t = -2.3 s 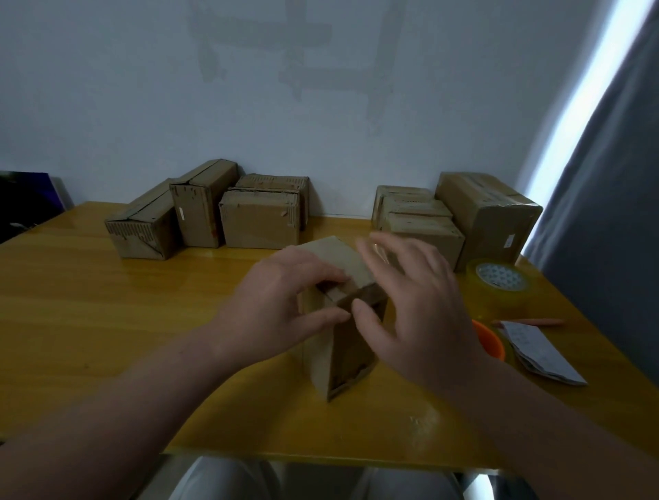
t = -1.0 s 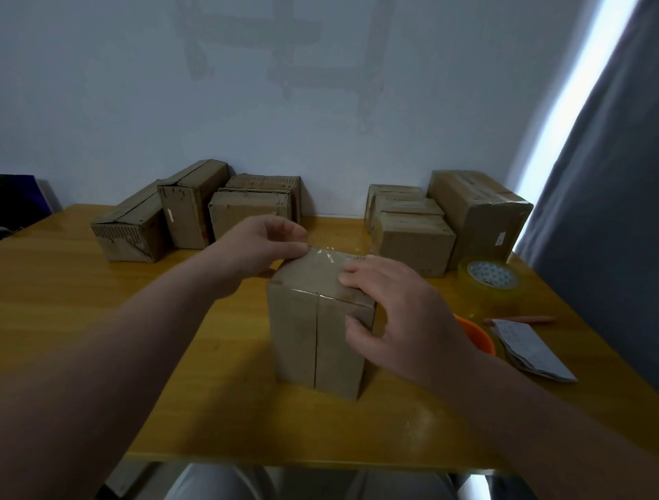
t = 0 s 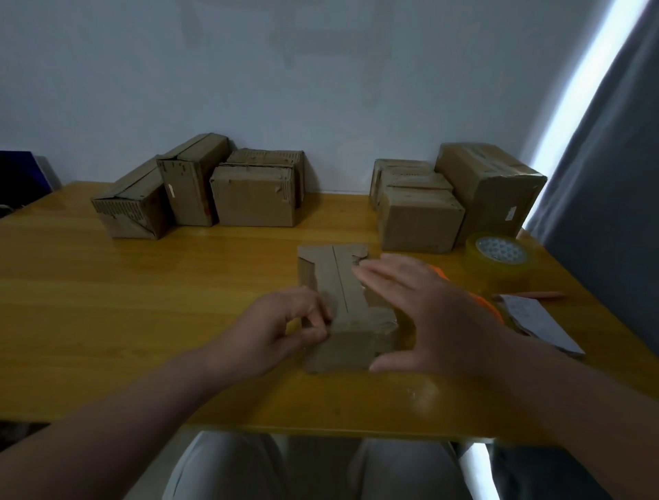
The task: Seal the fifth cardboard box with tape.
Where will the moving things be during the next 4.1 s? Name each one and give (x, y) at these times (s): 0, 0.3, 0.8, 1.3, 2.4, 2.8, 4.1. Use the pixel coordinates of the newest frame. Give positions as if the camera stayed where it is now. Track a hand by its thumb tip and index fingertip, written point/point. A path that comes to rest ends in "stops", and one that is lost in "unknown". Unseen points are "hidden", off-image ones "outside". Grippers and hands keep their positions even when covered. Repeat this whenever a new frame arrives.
orange and blue tape dispenser: (472, 299) (472, 299) (472, 299) (472, 299) (472, 299) (460, 319) (438, 292)
left hand: (328, 332)/(324, 335) (318, 303)/(332, 299) (315, 314)/(332, 290) (304, 308)/(328, 292) (307, 306)/(332, 289) (393, 291)/(347, 267) (319, 298)/(374, 278)
right hand: (367, 367)/(353, 264) (368, 389)/(334, 298) (373, 378)/(335, 324) (330, 374)/(290, 338) (371, 374)/(326, 344) (413, 300)/(420, 303) (426, 300)/(440, 260)

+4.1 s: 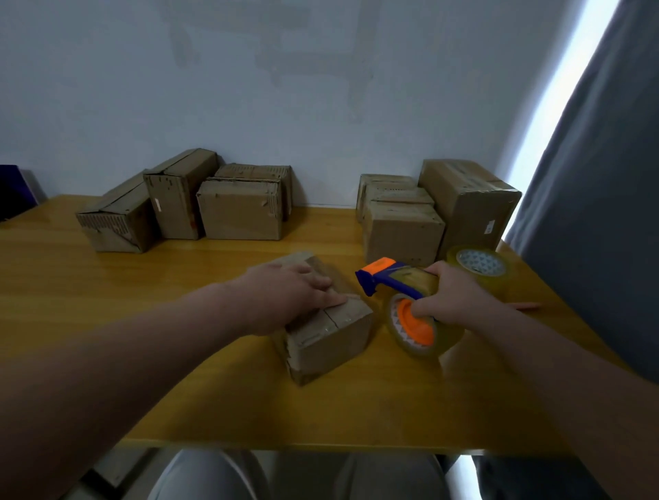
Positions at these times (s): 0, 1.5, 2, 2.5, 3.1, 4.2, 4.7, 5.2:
small cardboard box with torn patches: (319, 320) (305, 294) stops
orange and blue tape dispenser: (412, 304) (382, 301) (393, 306) (368, 302) (367, 306) (371, 311) (422, 316) (407, 324)
left hand: (300, 312)/(354, 291) (311, 282)/(316, 287) (259, 291)/(255, 300) (250, 290)/(240, 309) (257, 309)/(255, 327) (295, 325)/(287, 259) (299, 336)/(317, 273) (318, 338)/(344, 274)
right hand: (405, 312)/(420, 273) (388, 324)/(379, 255) (408, 316)/(378, 264) (376, 311)/(348, 260) (381, 317)/(353, 267) (381, 322)/(356, 269) (425, 328)/(395, 275) (405, 334)/(382, 282)

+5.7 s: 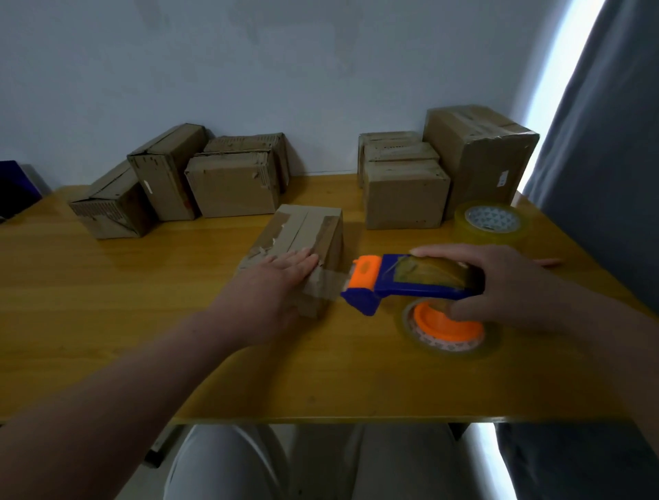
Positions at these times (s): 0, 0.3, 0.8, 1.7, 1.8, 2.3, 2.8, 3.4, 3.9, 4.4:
small cardboard box with torn patches: (293, 260) (293, 259) (289, 259) (271, 278) (279, 289) (304, 291) (306, 289) (308, 288) (308, 288) (298, 288)
orange and blue tape dispenser: (424, 295) (388, 302) (390, 311) (418, 287) stops
left hand: (304, 304)/(324, 243) (301, 295)/(325, 240) (297, 281)/(323, 235) (274, 176)/(286, 182) (294, 188)/(300, 193) (322, 220)/(340, 215) (318, 241)/(328, 243) (317, 242)/(325, 247) (318, 244)/(328, 240) (288, 224)/(246, 197)
right hand: (432, 310)/(401, 249) (390, 308)/(361, 259) (380, 307)/(364, 267) (336, 240)/(347, 182) (324, 237)/(332, 188) (369, 242)/(361, 208) (368, 232)/(347, 215) (324, 212)/(329, 227) (361, 166)/(365, 198) (288, 253)/(311, 239)

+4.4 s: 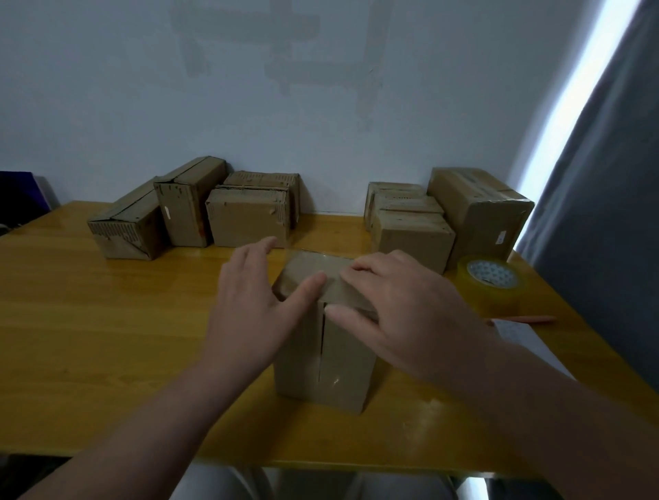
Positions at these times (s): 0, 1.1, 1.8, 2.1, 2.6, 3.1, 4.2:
small cardboard box with torn patches: (325, 330) (325, 333) (326, 332) (327, 331) (327, 328) (331, 330) (329, 295)
left hand: (330, 272)/(284, 240) (322, 253)/(325, 262) (330, 263)/(329, 250) (322, 280)/(326, 270) (324, 302)/(319, 271) (314, 317)/(308, 277) (306, 302)/(302, 268)
right hand: (331, 299)/(342, 285) (337, 318)/(345, 280) (333, 314)/(342, 270) (364, 271)/(366, 230) (365, 309)/(333, 258) (290, 232)/(284, 231) (337, 317)/(335, 227)

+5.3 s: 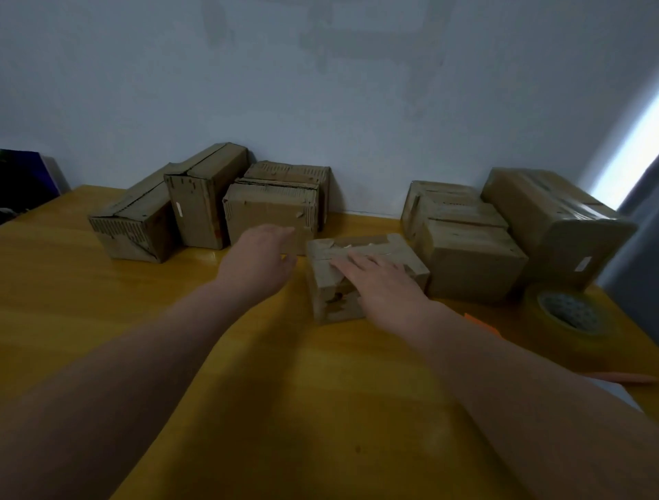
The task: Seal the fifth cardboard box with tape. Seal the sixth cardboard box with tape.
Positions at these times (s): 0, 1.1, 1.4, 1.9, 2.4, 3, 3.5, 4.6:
small cardboard box with torn patches: (366, 278) (369, 213) stops
orange and blue tape dispenser: (484, 328) (484, 328) (484, 328) (484, 328) (513, 394) (494, 365) (484, 363) (423, 308)
cardboard box with exposed corrugated flaps: (271, 216) (275, 211) (298, 235) (354, 354) (370, 378) (377, 395) (384, 405) (374, 404)
left hand: (295, 250)/(291, 219) (292, 220)/(294, 189) (316, 240)/(316, 206) (382, 365)/(374, 312) (399, 381)/(384, 286) (399, 410)/(393, 306) (401, 392)/(402, 317) (347, 325)/(369, 302)
right hand: (368, 289)/(333, 251) (364, 223)/(359, 206) (363, 225)/(354, 208) (423, 303)/(398, 284) (467, 370)/(474, 341) (486, 356)/(489, 307) (472, 365)/(485, 319) (430, 325)/(429, 247)

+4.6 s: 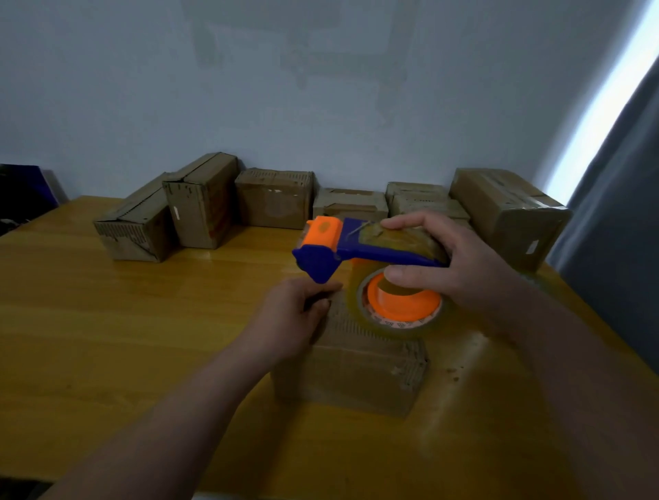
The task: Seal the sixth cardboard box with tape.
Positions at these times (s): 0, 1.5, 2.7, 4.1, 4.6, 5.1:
orange and blue tape dispenser: (379, 270) (374, 287) (382, 290) (421, 291) (529, 317) (499, 341)
cardboard box with exposed corrugated flaps: (348, 356) (342, 353) (350, 354) (373, 357) (372, 360) (378, 363)
left hand: (326, 296)/(344, 278) (251, 294)/(254, 309) (330, 323)/(320, 297) (361, 344)/(366, 294) (360, 341)/(358, 290) (360, 340)/(340, 279)
right hand: (378, 275)/(379, 223) (384, 284)/(354, 248) (381, 281)/(355, 245) (403, 286)/(377, 240) (491, 307)/(463, 254) (489, 341)/(467, 289)

